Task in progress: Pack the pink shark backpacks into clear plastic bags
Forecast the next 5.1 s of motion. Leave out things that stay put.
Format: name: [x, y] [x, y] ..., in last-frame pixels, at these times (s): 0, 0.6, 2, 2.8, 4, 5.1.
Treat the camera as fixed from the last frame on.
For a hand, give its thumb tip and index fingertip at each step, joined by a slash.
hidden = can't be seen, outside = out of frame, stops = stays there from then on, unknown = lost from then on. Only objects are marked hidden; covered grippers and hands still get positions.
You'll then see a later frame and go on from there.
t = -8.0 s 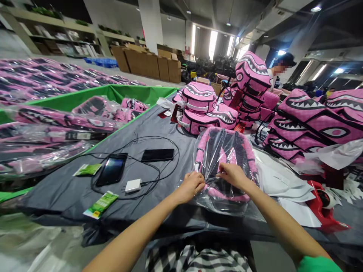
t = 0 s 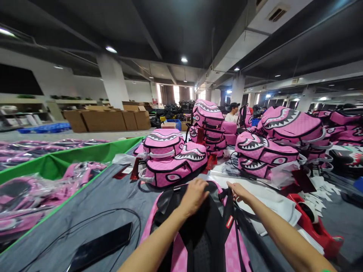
pink shark backpack: [197, 233] [190, 239] [190, 231] [194, 233] [193, 262] [189, 239]
left hand: [204, 193]/[207, 185] [222, 201]/[226, 203] unknown
right hand: [226, 180]/[229, 186] [228, 228]/[235, 229] [196, 195]/[195, 184] [200, 200]/[198, 193] [202, 187]/[200, 180] outside

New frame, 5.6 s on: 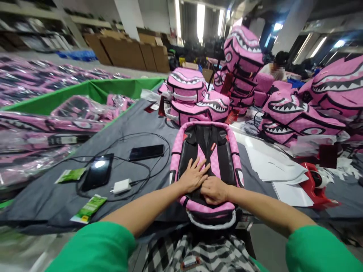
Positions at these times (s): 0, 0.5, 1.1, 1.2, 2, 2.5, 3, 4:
pink shark backpack: [207, 168] [206, 186] [206, 164] [206, 160] [204, 159] [202, 167] [203, 195] [203, 195]
clear plastic bag: hidden hidden hidden hidden [250, 124] [254, 102] [218, 156] [222, 172]
left hand: [207, 175]/[210, 165] [210, 207]/[208, 179] [215, 165]/[215, 152] [214, 165]/[214, 151] [214, 163]/[215, 150] [217, 160]/[216, 148] [200, 172]/[197, 183] [183, 171]/[190, 164]
right hand: [202, 197]/[203, 198] [210, 158]/[212, 146] [240, 138]/[237, 138] [241, 136]/[240, 137] [260, 115]/[259, 118] [265, 71]/[262, 84] [214, 156]/[218, 165] [242, 194]/[245, 192]

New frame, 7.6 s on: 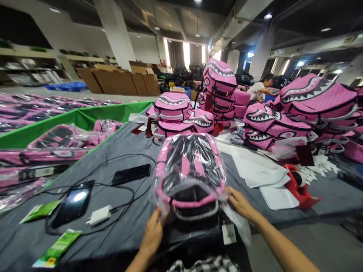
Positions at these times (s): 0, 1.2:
clear plastic bag: [191, 170] [187, 192]
left hand: [163, 204]/[161, 205] [233, 224]/[233, 220]
right hand: [228, 196]/[226, 200] [248, 225]/[252, 219]

